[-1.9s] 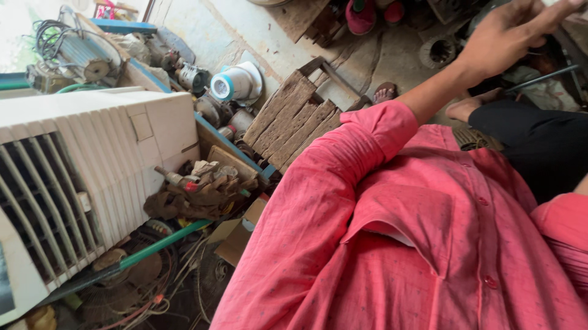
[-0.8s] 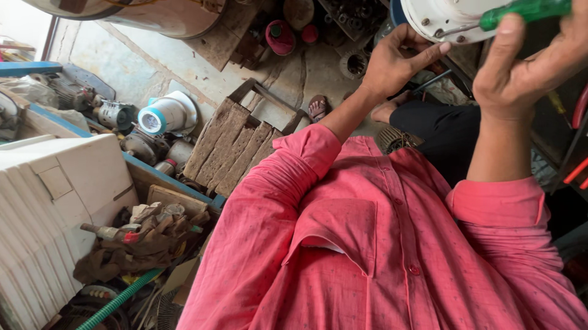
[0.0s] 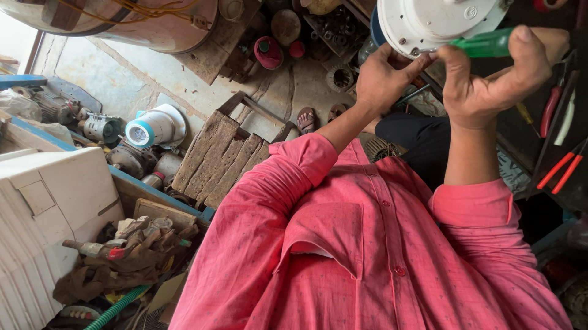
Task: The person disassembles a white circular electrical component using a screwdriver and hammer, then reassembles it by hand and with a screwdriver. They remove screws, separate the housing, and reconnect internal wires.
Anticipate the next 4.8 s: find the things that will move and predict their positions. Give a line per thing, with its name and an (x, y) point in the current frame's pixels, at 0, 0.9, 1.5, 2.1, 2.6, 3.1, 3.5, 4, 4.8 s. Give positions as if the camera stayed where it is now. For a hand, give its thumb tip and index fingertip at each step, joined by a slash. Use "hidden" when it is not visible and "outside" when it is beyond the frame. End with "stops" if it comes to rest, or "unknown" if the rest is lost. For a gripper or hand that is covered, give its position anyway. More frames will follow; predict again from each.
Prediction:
white round fan motor: (439, 16) (428, 17) (427, 16) (434, 3) (422, 8) outside outside outside outside
green-handled screwdriver: (464, 46) (463, 34) (459, 37) (562, 48) (518, 111) (522, 167) (525, 151) (466, 72) (468, 73)
left hand: (429, 58)/(405, 64) (425, 56)/(401, 62) (424, 57)/(402, 61) (392, 23)/(373, 23) outside outside (436, 5)/outside outside outside
right hand: (442, 56)/(523, 27) (456, 45)/(522, 18) (460, 37)/(514, 15) (562, 10)/outside (502, 96)/(501, 99) (552, 183)/(549, 177) (516, 174)/(538, 174) (457, 93)/(481, 71) (459, 90)/(487, 68)

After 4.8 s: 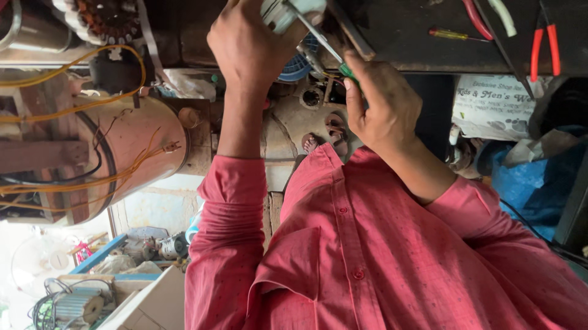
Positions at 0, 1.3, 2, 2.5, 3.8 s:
white round fan motor: (289, 13) (299, 1) (276, 21) (296, 5) (302, 11)
green-handled screwdriver: (342, 66) (339, 67) (338, 63) (351, 78) (341, 81)
left hand: (313, 12)/(268, 2) (320, 23)/outside (294, 62)/(246, 33) (306, 24)/outside (315, 19)/(284, 4)
right hand: (349, 80)/(350, 54) (347, 83)/(340, 60) (353, 66)/(337, 51) (356, 92)/(353, 67) (351, 82)/(337, 72)

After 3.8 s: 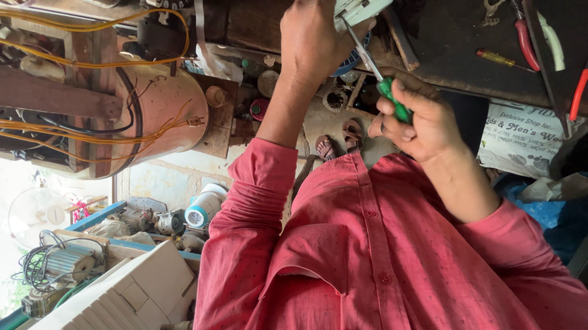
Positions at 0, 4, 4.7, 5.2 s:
white round fan motor: (356, 9) hidden hidden (336, 8)
green-handled screwdriver: (383, 84) (399, 55) (393, 75) (453, 44)
right hand: (393, 87)/(381, 75) (393, 69)/(391, 49) (399, 82)/(390, 63) (458, 55)/(456, 36)

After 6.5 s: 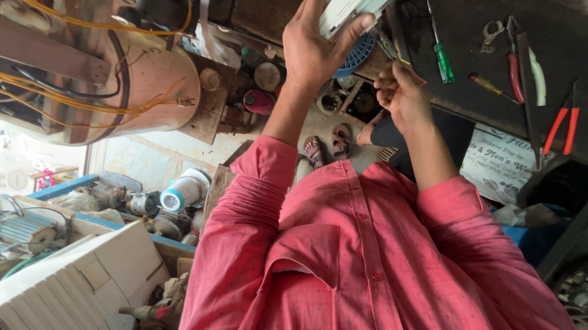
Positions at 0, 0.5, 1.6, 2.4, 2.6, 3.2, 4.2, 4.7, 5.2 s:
white round fan motor: (349, 13) (324, 51) (318, 176) (289, 171) (309, 159) (281, 148) (297, 137) (300, 133) (292, 147)
wooden-handled hammer: (396, 29) (396, 29) (396, 29) (396, 29) (396, 29) (396, 29) (399, 157) (342, 163) outside
left hand: (368, 23)/outside (257, 56)/(285, 43) (223, 115)/(287, 134) (248, 130)/(265, 150) (251, 136)/(272, 147) (286, 146)/(293, 131) (316, 143)/(318, 116) (312, 141)/(317, 109) (295, 153)/(300, 120)
right hand: (399, 65)/(388, 75) (409, 102)/(387, 81) (294, 156)/(291, 131) (255, 178)/(247, 133) (264, 170)/(258, 123) (373, 66)/(388, 51) (424, 175)/(431, 141) (375, 177)/(372, 154) (444, 31)/(459, 3)

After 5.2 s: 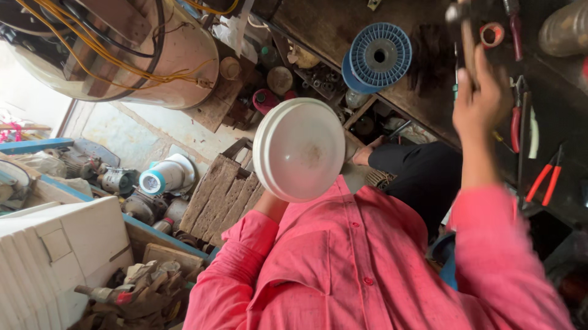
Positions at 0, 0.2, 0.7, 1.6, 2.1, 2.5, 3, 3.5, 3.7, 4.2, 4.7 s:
white round fan motor: (300, 150) (290, 160) (296, 159) (316, 164) (325, 138) (339, 123) (380, 61) (388, 58) stops
wooden-handled hammer: (469, 41) (471, 16) (475, 30) stops
dark brown rag: (429, 57) (429, 57) (440, 42) (326, 121) (306, 146) (375, 106) (418, 103) (458, 85) (447, 70) (451, 78) (398, 61)
left hand: (302, 157)/(311, 127) (288, 165)/(295, 133) (269, 167)/(282, 131) (291, 146)/(325, 125) (324, 148)/(335, 126) (320, 97)/(337, 74) (397, 43)/(403, 18) (395, 57)/(404, 9) (394, 49)/(401, 30) (380, 70)/(379, 20) (371, 97)/(369, 15)
right hand: (461, 75)/(479, 54) (469, 45)/(476, 22) (435, 47)/(439, 39) (327, 153)/(328, 138) (316, 190)/(303, 167) (388, 81)/(381, 83) (404, 85)/(405, 67) (484, 71)/(475, 58) (465, 50)/(462, 45) (483, 66)/(473, 53) (407, 70)/(414, 52)

